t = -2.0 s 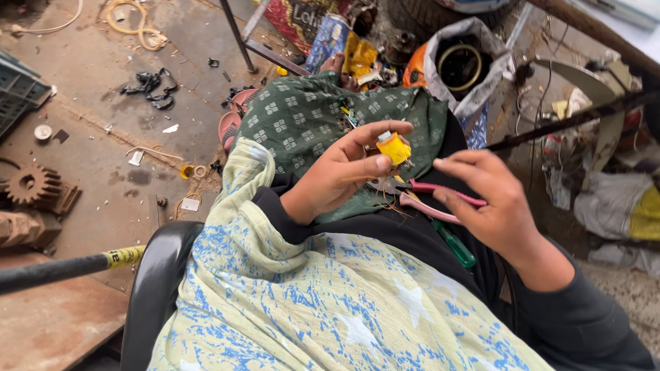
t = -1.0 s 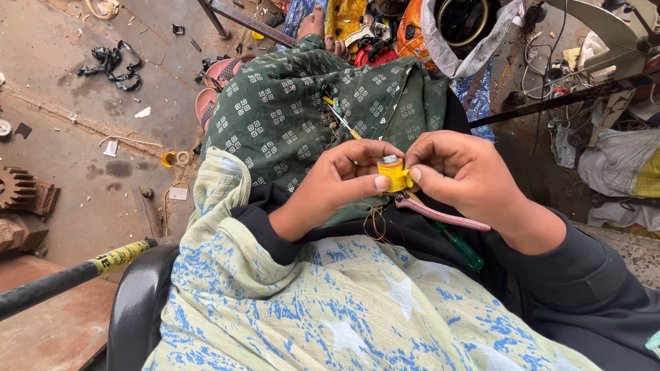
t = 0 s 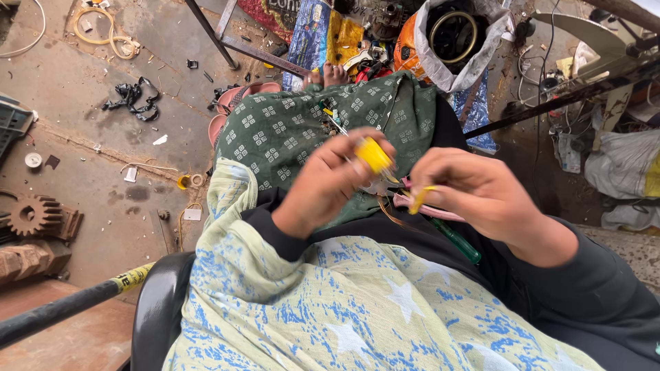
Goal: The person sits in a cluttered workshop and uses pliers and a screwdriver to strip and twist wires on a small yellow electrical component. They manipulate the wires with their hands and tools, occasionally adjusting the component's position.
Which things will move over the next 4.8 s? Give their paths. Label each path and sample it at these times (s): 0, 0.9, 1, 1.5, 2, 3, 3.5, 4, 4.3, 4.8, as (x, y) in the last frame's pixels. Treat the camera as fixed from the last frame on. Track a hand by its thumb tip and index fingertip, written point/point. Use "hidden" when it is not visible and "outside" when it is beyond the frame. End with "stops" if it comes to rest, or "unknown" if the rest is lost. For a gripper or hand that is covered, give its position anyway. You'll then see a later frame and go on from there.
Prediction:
small yellow-taped transformer coil: (372, 157) (393, 171) (397, 172) (399, 181) (398, 190) (402, 190) (404, 181) (401, 179) (389, 174) (403, 164)
left hand: (361, 167)/(376, 136) (384, 183)/(395, 154) (384, 185)/(396, 160) (389, 193)/(398, 175) (389, 200)/(400, 189) (390, 199)/(401, 181) (399, 194)/(404, 162) (399, 193)/(408, 160) (396, 191)/(390, 152) (394, 181)/(397, 137)
right hand: (427, 198)/(419, 193) (407, 186)/(413, 167) (405, 189)/(412, 173) (406, 198)/(416, 183) (409, 202)/(416, 191) (420, 190)/(426, 178) (428, 189)/(431, 180) (419, 185)/(424, 177) (418, 197)/(420, 188) (431, 164)/(424, 157)

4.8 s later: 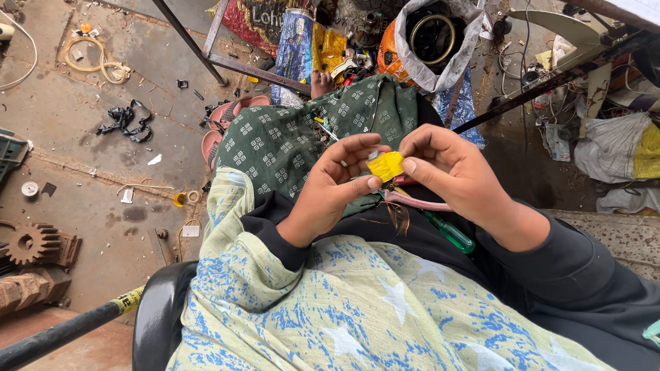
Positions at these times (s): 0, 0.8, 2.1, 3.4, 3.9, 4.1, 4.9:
small yellow-taped transformer coil: (384, 165) (364, 167) (366, 176) (362, 180) (367, 186) (368, 192) (367, 196)
left hand: (376, 182)/(376, 139) (375, 182)/(371, 152) (355, 185)/(377, 150) (343, 177)/(369, 154) (354, 193)/(371, 163) (359, 200)/(375, 175) (357, 203)/(374, 185)
right hand: (409, 164)/(403, 157) (405, 174)/(400, 166) (415, 167)/(411, 146) (381, 204)/(387, 179) (389, 207)/(390, 183) (386, 208)/(389, 186) (382, 207)/(383, 187)

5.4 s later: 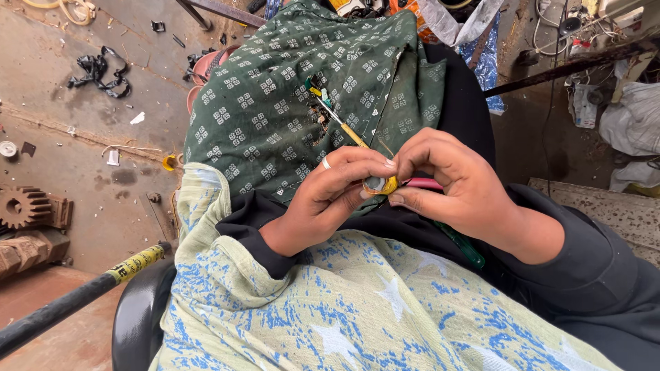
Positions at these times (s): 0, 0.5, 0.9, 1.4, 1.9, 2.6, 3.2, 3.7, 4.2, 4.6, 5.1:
small yellow-taped transformer coil: (381, 183) (381, 183) (382, 184) (381, 185) (381, 184) (380, 179) (385, 182) (378, 160) (377, 163) (341, 126) (379, 160)
left hand: (371, 192)/(390, 171) (371, 189)/(390, 173) (372, 187)/(391, 173) (371, 187)/(389, 175) (372, 191)/(390, 173) (372, 185)/(387, 168) (376, 191)/(395, 167) (377, 178)/(382, 130) (380, 182)/(389, 142) (352, 132)/(351, 107) (374, 175)/(393, 135)
right hand: (398, 197)/(399, 177) (399, 196)/(405, 176) (397, 196)/(400, 186) (395, 195)/(400, 184) (396, 195)/(404, 177) (390, 191)/(398, 180) (416, 178)/(411, 168) (417, 183)/(415, 175) (401, 173)/(400, 162) (411, 222)/(417, 213) (419, 154)/(423, 137)

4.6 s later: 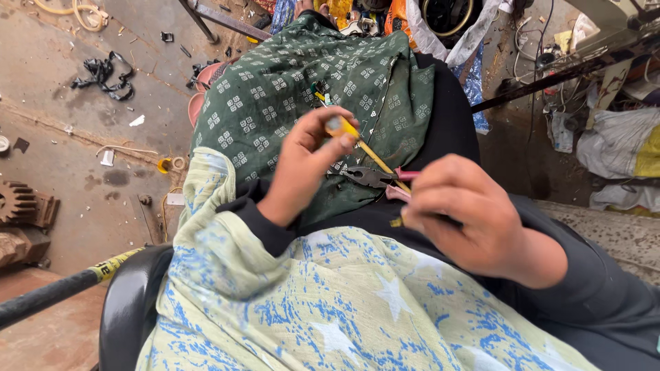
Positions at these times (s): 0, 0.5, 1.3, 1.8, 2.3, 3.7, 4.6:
small yellow-taped transformer coil: (342, 129) (378, 160) (387, 157) (389, 161) (389, 163) (390, 166) (389, 171)
left hand: (353, 135)/(352, 111) (374, 174)/(392, 137) (379, 173)/(391, 140) (379, 178)/(398, 136) (381, 177)/(401, 137) (382, 179)/(396, 149) (382, 186)/(395, 156)
right hand: (409, 218)/(415, 209) (416, 155)/(420, 138) (402, 174)/(406, 161) (405, 176)/(413, 156) (399, 181)/(409, 160) (401, 180)/(405, 170) (396, 186)/(410, 167)

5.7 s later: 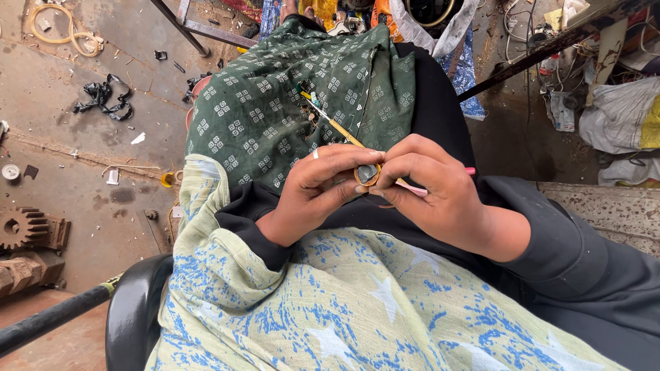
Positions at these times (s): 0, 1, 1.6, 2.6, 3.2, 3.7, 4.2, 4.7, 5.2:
small yellow-taped transformer coil: (367, 173) (374, 166) (367, 164) (374, 155) (377, 162) (378, 167) stops
left hand: (363, 188)/(375, 159) (370, 181)/(376, 149) (365, 175)/(364, 144) (369, 174)/(376, 138) (364, 178)/(382, 146) (357, 177)/(381, 151) (360, 180)/(382, 154) (359, 179)/(381, 150) (356, 176)/(380, 150)
right hand: (374, 192)/(381, 179) (396, 173)/(396, 168) (398, 159)/(406, 142) (394, 159)/(388, 140) (387, 178)/(398, 154) (386, 183)/(394, 171) (386, 184)/(395, 168) stops

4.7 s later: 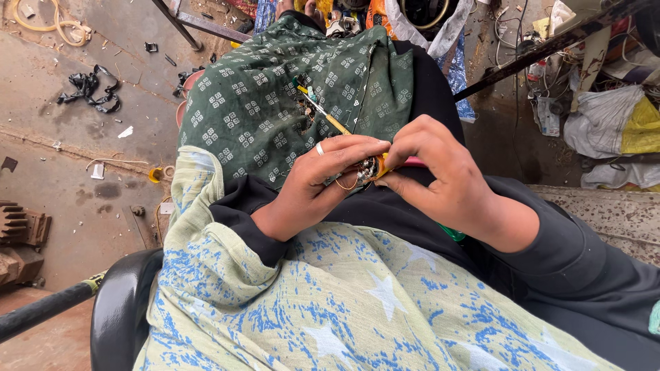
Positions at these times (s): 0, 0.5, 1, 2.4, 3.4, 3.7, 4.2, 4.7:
left hand: (358, 176)/(381, 146) (355, 173)/(380, 147) (353, 172)/(377, 143) (355, 167)/(376, 132) (357, 169)/(373, 141) (356, 170)/(373, 142) (351, 174)/(375, 146) (351, 176)/(373, 148)
right hand: (385, 180)/(394, 159) (386, 179)/(396, 163) (384, 179)/(394, 160) (393, 169)/(400, 158) (382, 177)/(391, 164) (381, 178)/(388, 164) stops

